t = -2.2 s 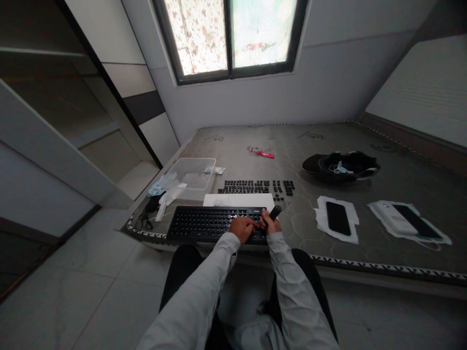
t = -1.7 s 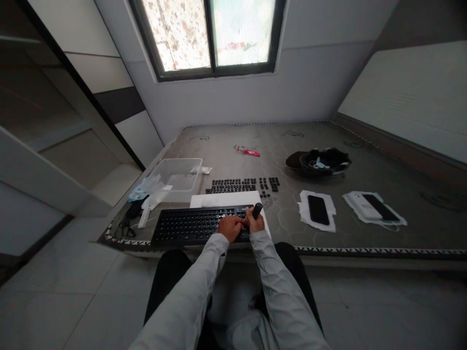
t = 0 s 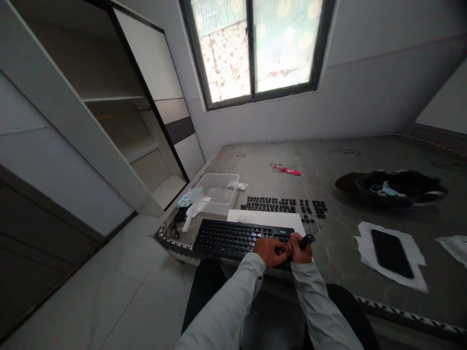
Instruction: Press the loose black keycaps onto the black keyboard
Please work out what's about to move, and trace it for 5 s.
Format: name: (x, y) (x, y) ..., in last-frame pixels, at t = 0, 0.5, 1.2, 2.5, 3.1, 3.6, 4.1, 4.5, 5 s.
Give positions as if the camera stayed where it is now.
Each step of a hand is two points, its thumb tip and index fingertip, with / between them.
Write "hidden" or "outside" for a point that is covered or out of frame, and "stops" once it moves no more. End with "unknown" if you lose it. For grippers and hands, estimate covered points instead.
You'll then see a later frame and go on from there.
black keycap puller tool: (305, 242) (312, 243) (324, 245) hidden hidden (302, 251) (323, 255) (306, 247) (298, 249)
left hand: (285, 253)/(285, 252) (289, 255)/(288, 252) (284, 247)/(289, 250) (282, 246)/(286, 249) (284, 252)/(285, 251) (284, 251)/(285, 250) (289, 251)/(288, 249) (284, 242)/(284, 241) (284, 242)/(284, 243)

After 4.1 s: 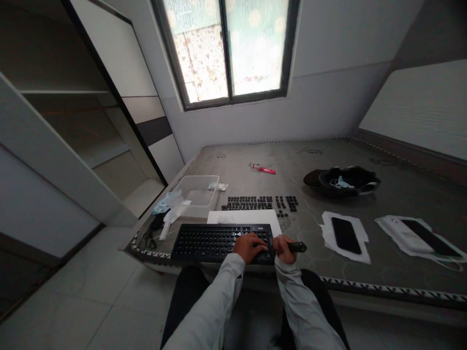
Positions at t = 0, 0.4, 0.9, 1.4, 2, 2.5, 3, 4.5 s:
black keycap puller tool: (295, 247) (281, 241) (275, 244) (276, 242) (276, 242) (273, 241) stops
right hand: (280, 238)/(280, 251) (279, 241)/(274, 239) (270, 244)/(268, 240) (270, 243)/(269, 240) (268, 242)/(269, 240) (268, 243)/(268, 239) (266, 241)/(267, 239) (269, 242)/(267, 238)

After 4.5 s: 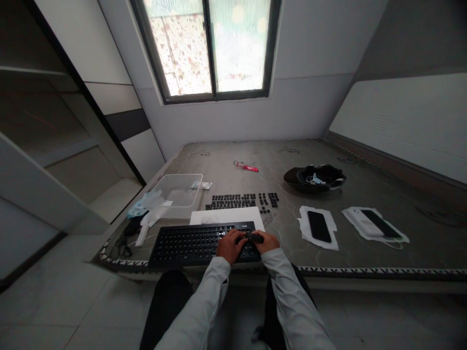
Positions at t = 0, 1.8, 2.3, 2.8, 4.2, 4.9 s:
black keycap puller tool: (256, 237) (285, 201) (287, 192) (287, 228) (263, 233) (269, 236)
left hand: (245, 239)/(245, 235) (243, 240)/(247, 240) (244, 241)/(248, 239) (244, 244)/(248, 251) (245, 245)/(248, 249) (244, 243)/(250, 246)
right hand: (253, 238)/(251, 235) (281, 203)/(286, 204) (282, 192)/(283, 195) (278, 220)/(273, 226) (252, 228)/(252, 238) (259, 231)/(259, 241)

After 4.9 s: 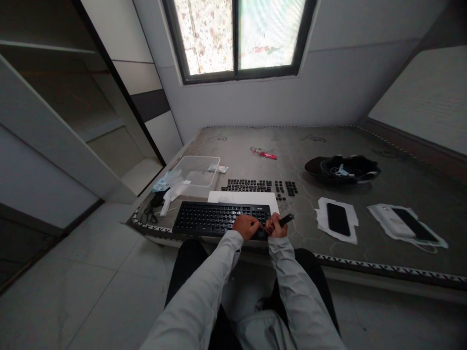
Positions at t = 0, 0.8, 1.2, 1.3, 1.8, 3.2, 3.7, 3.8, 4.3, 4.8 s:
black keycap puller tool: (285, 220) (282, 220) (285, 222) (282, 225) (272, 228) (278, 228) (269, 222) (269, 221) (268, 222) (272, 222)
left hand: (258, 223)/(263, 227) (263, 228)/(265, 227) (263, 230)/(264, 229) (262, 230)/(263, 229) (259, 227)/(258, 228) (261, 219)/(260, 221) (258, 217)/(258, 218) stops
right hand: (275, 214)/(273, 224) (272, 214)/(270, 225) (274, 216)/(271, 224) (271, 218)/(268, 228) (260, 223)/(262, 234) (269, 219)/(270, 230) (262, 220)/(264, 219) (263, 220)/(264, 220) (264, 222)/(264, 220) (268, 222)/(264, 218)

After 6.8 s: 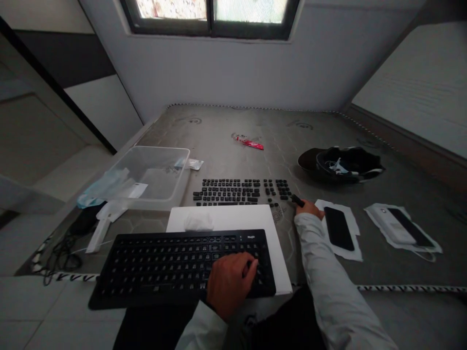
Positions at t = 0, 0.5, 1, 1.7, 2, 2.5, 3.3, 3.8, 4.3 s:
black keycap puller tool: (297, 201) (294, 196) (293, 196) (288, 190) (285, 198) (293, 224) (308, 230) (301, 230) (299, 227)
left hand: (254, 263)/(253, 268) (252, 262)/(251, 267) (250, 262)/(249, 267) (249, 258)/(248, 260) (248, 255)/(247, 252) (244, 254)/(249, 248) (252, 246)/(255, 235) (253, 247)/(258, 237) (252, 246)/(259, 238)
right hand: (298, 205)/(299, 202) (292, 199)/(295, 199) (293, 199)/(294, 198) (288, 193)/(288, 189) (278, 196)/(277, 196) (287, 217)/(276, 221) (302, 222)/(287, 224) (294, 221)/(280, 226) (288, 221)/(276, 226)

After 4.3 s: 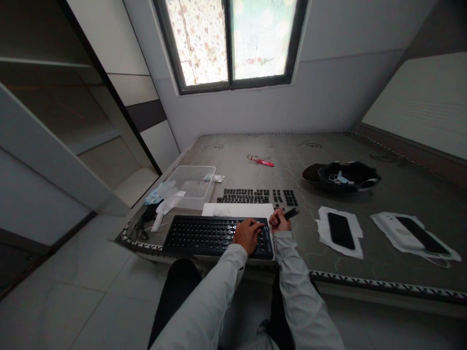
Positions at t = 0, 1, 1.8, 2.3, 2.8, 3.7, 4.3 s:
black keycap puller tool: (290, 214) (279, 210) (279, 210) (276, 210) (280, 209) (270, 225) (289, 220)
right hand: (280, 208)/(276, 216) (270, 206)/(268, 215) (271, 205)/(270, 211) (267, 207)/(266, 213) (270, 204)/(270, 212) (257, 219)/(260, 230) (276, 213)/(274, 224)

